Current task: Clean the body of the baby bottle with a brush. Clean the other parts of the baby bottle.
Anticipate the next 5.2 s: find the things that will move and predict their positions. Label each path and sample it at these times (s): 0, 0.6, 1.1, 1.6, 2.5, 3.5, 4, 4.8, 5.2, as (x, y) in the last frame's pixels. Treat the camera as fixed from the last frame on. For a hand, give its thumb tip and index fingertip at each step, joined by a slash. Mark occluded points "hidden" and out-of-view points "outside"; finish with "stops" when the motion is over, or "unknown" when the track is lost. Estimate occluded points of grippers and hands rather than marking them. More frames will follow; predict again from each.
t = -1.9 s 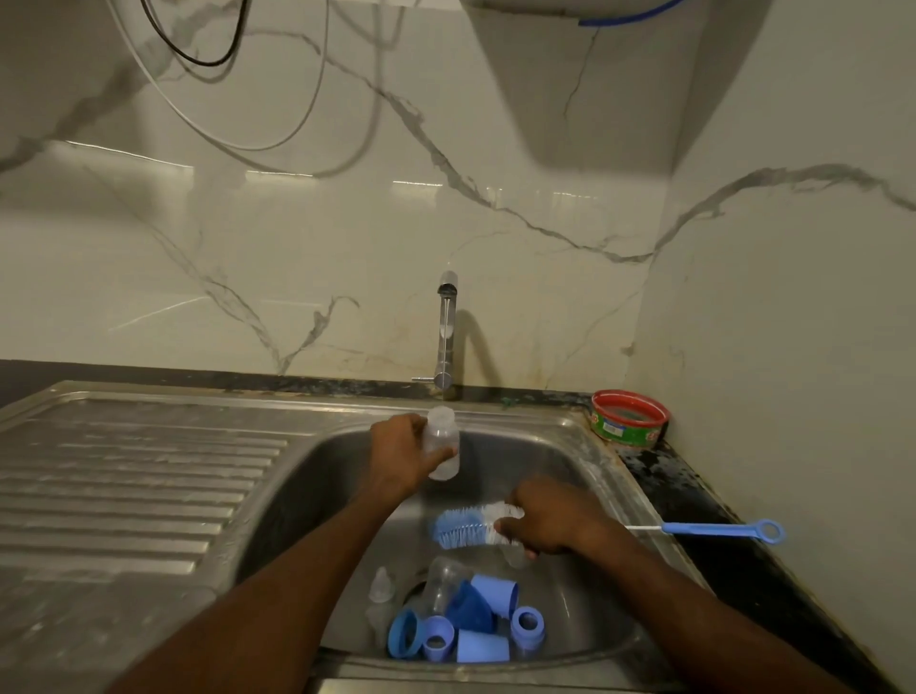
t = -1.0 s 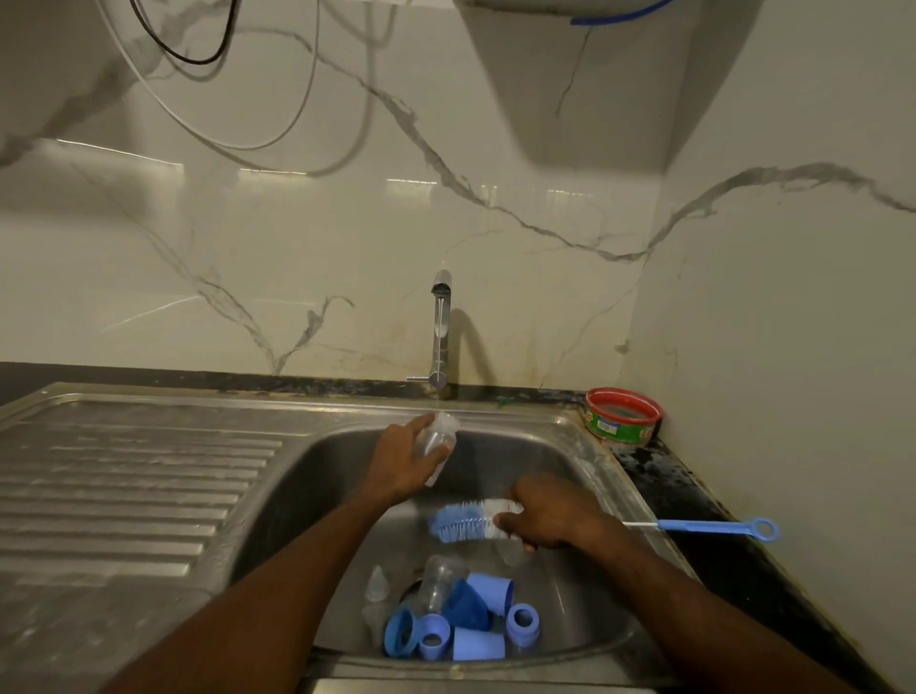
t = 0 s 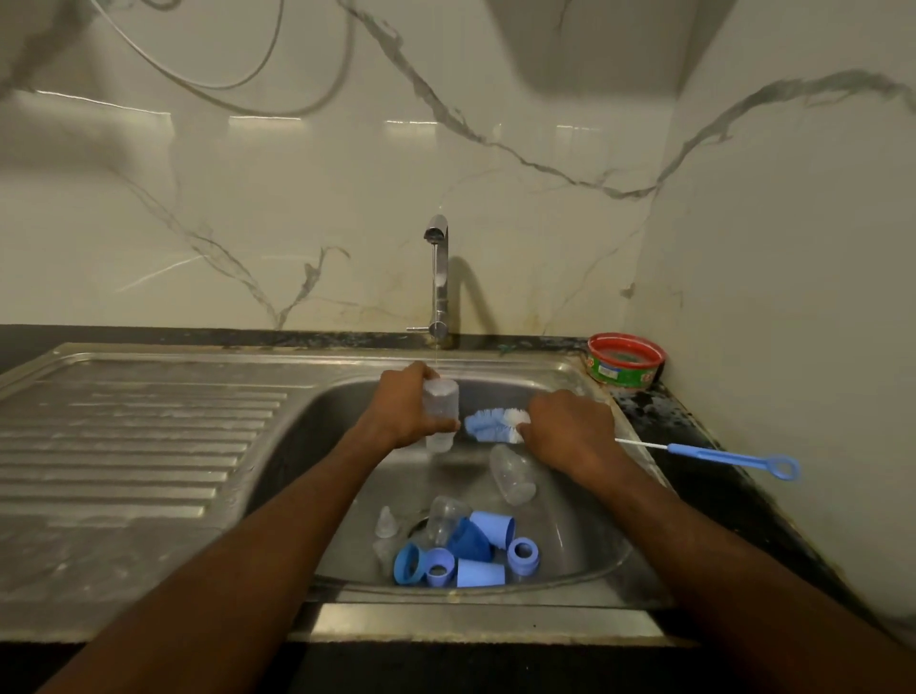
blue and white bottle brush: (501, 425) (485, 431) (224, 354) outside (96, 370) (476, 452) (483, 439) stops
clear baby bottle: (441, 414) (408, 419) (122, 372) outside outside hidden hidden hidden hidden
clear baby bottle: (445, 518) (445, 518) (445, 518) (445, 518) (445, 518) (445, 518) (455, 486) (441, 352) (447, 343)
left hand: (456, 427)/(434, 379) (424, 432)/(400, 384) (169, 386)/(121, 339) outside outside (428, 481)/(436, 463) (454, 520)/(453, 480) (426, 330)/(435, 336) (453, 341)/(447, 326)
right hand: (520, 415)/(529, 412) (508, 438)/(516, 431) (247, 354)/(269, 346) outside/(10, 394) (129, 371)/(154, 368) (505, 458)/(506, 449) (511, 443)/(516, 438) (507, 438)/(513, 419) (503, 442)/(509, 425)

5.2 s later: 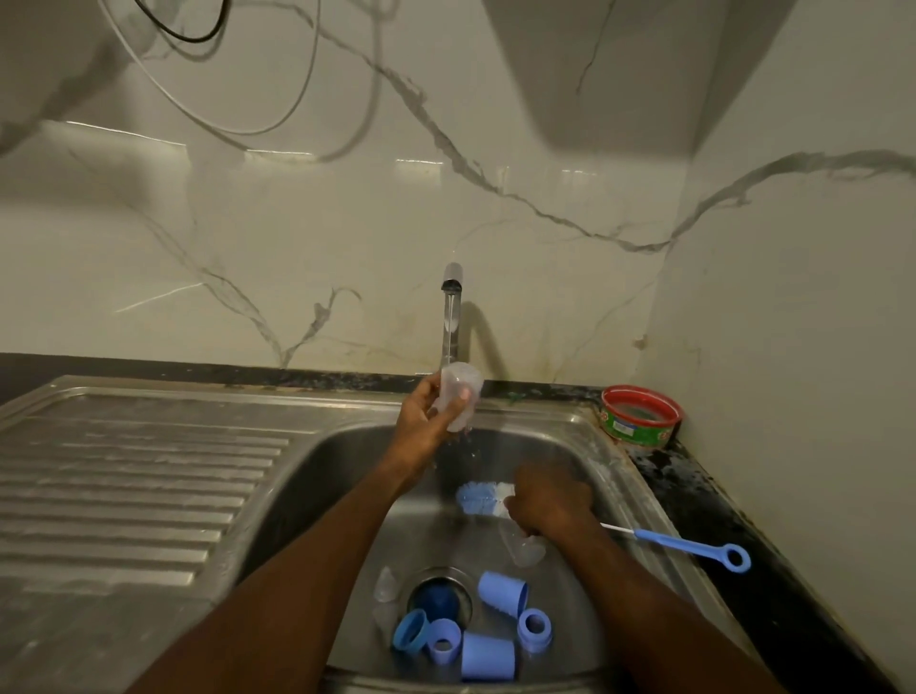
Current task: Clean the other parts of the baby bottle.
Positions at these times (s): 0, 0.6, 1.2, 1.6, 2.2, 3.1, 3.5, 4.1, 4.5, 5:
blue and white bottle brush: (488, 499) (486, 488) (490, 417) (480, 399) (474, 392) stops
clear baby bottle: (459, 395) (454, 432) (437, 419) (432, 421) (435, 413) (463, 426) (457, 422) (436, 416) (441, 419) (464, 435)
left hand: (466, 393)/(459, 376) (462, 433)/(449, 409) (424, 406)/(442, 421) (428, 398)/(444, 417) (444, 400)/(433, 400) (474, 444)/(458, 404) (472, 437)/(457, 402) (452, 420)/(434, 405) (458, 423)/(440, 404) (477, 438)/(466, 412)
right hand: (514, 501)/(520, 481) (511, 487)/(521, 470) (510, 438)/(527, 427) (506, 416)/(521, 409) (501, 412)/(517, 405) (498, 417)/(510, 404) (491, 413)/(502, 397) (493, 421)/(503, 408) (495, 420)/(505, 406) (493, 413)/(505, 399)

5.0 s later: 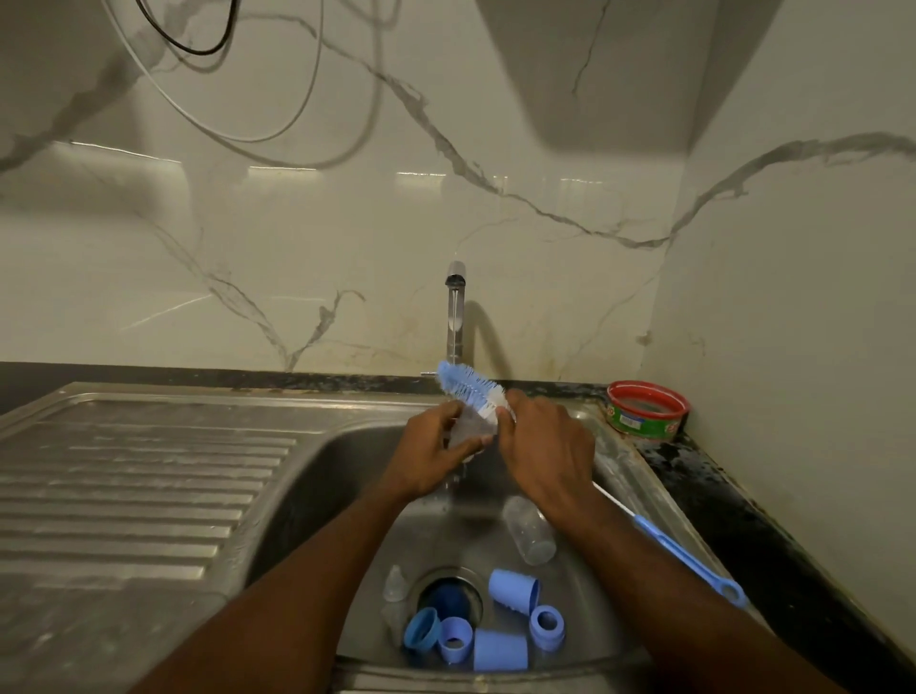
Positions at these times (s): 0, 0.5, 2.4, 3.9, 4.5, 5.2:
blue and white bottle brush: (475, 391) (485, 387) (481, 391) (495, 387) (460, 404) (462, 396)
clear baby bottle: (471, 429) (475, 421) (465, 417) (465, 414) (466, 409) (451, 412)
left hand: (483, 433)/(472, 407) (485, 434)/(475, 401) (477, 427)/(472, 412) (483, 424)/(477, 397) (460, 419)/(457, 395) (472, 427)/(464, 396)
right hand: (499, 405)/(511, 393) (511, 403)/(522, 393) (514, 413)/(519, 409) (520, 417)/(535, 396) (499, 420)/(499, 405) (500, 425)/(501, 402)

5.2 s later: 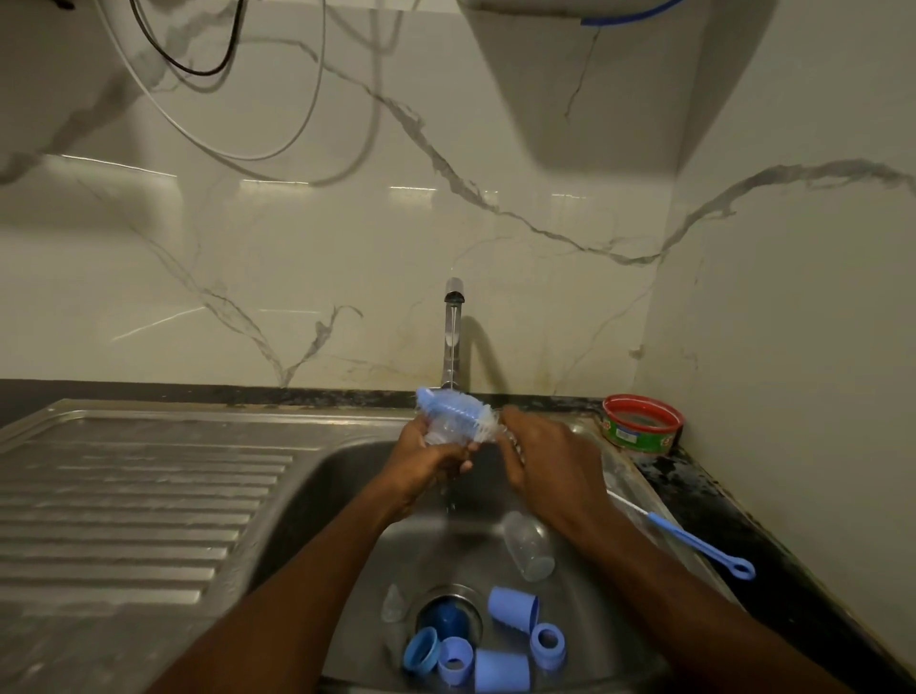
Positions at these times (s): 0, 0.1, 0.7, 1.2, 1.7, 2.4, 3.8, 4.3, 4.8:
blue and white bottle brush: (461, 412) (479, 402) (461, 423) (479, 409) (502, 402) (485, 405) (476, 420) (483, 416) (496, 411)
clear baby bottle: (449, 428) (461, 429) (462, 423) (462, 429) (475, 426) (462, 430) (466, 439) (467, 437) (445, 449)
left hand: (471, 443)/(462, 412) (468, 436)/(470, 407) (478, 446)/(461, 416) (480, 447)/(459, 403) (480, 452)/(470, 411) (487, 448)/(463, 406) (472, 446)/(464, 415) (481, 439)/(466, 416) (426, 397)/(464, 432)
right hand: (499, 441)/(500, 418) (513, 425)/(518, 411) (504, 439)/(505, 425) (512, 424)/(516, 408) (525, 417)/(532, 398) (515, 423)/(521, 406) (509, 435)/(511, 420) (512, 427)/(517, 414) (524, 425)/(531, 408)

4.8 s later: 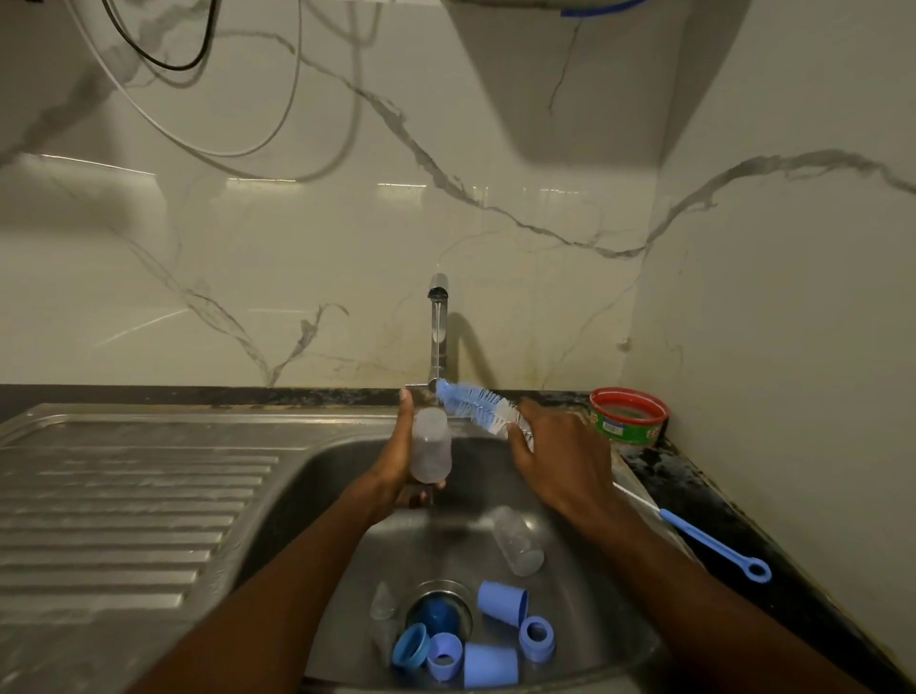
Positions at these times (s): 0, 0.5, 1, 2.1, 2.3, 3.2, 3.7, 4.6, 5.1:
blue and white bottle brush: (481, 406) (427, 411) (434, 405) (446, 414) (442, 397) (463, 412) (450, 407) (449, 412) (458, 404)
clear baby bottle: (431, 445) (456, 455) (460, 443) (428, 436) (459, 432) (470, 450) (469, 453) (468, 455) (471, 447)
left hand: (412, 394)/(450, 428) (470, 456)/(459, 443) (482, 443)/(469, 423) (444, 438)/(429, 426) (480, 440)/(460, 417) (480, 464)/(458, 432) (480, 469)/(461, 434) (474, 470)/(459, 439) (487, 461)/(474, 451)
right hand: (509, 420)/(517, 403) (480, 443)/(468, 412) (485, 436)/(478, 419) (488, 438)/(483, 422) (484, 425)/(481, 411) (502, 430)/(498, 429) (480, 436)/(481, 424) (478, 447)/(478, 426) (482, 441)/(486, 417)

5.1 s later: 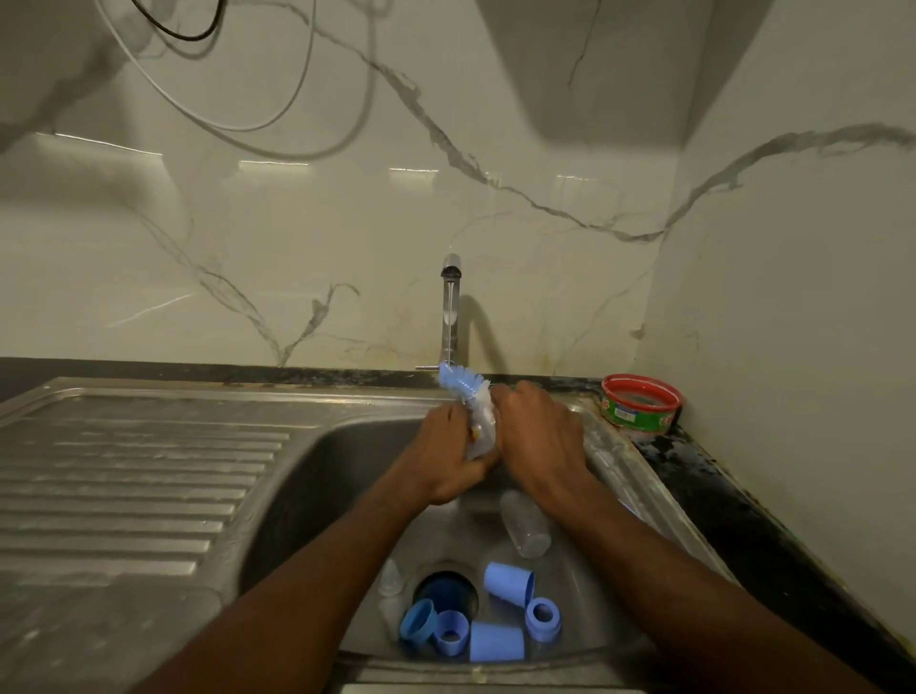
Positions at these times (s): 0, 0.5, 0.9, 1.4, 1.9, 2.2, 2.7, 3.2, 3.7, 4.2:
blue and white bottle brush: (469, 385) (465, 387) (459, 395) (477, 386) (457, 394) (466, 393) (464, 398) (465, 409) (463, 403) (454, 410)
clear baby bottle: (481, 429) (472, 427) (460, 428) (484, 430) (466, 430) (472, 423) (467, 427) (454, 431) (448, 428) (445, 433)
left hand: (497, 443)/(485, 433) (488, 455)/(460, 402) (474, 439)/(452, 412) (495, 453)/(476, 418) (478, 444)/(461, 414) (482, 435)/(468, 413) (482, 440)/(460, 413) (477, 447)/(447, 410) (464, 442)/(445, 412) (464, 445)/(447, 408)
right hand: (493, 422)/(497, 399) (492, 435)/(499, 398) (489, 445)/(497, 420) (515, 411)/(510, 409) (494, 417)/(491, 415) (507, 441)/(512, 407) (498, 438)/(499, 400) (504, 446)/(506, 417) (505, 436)/(503, 406) (491, 442)/(493, 411)

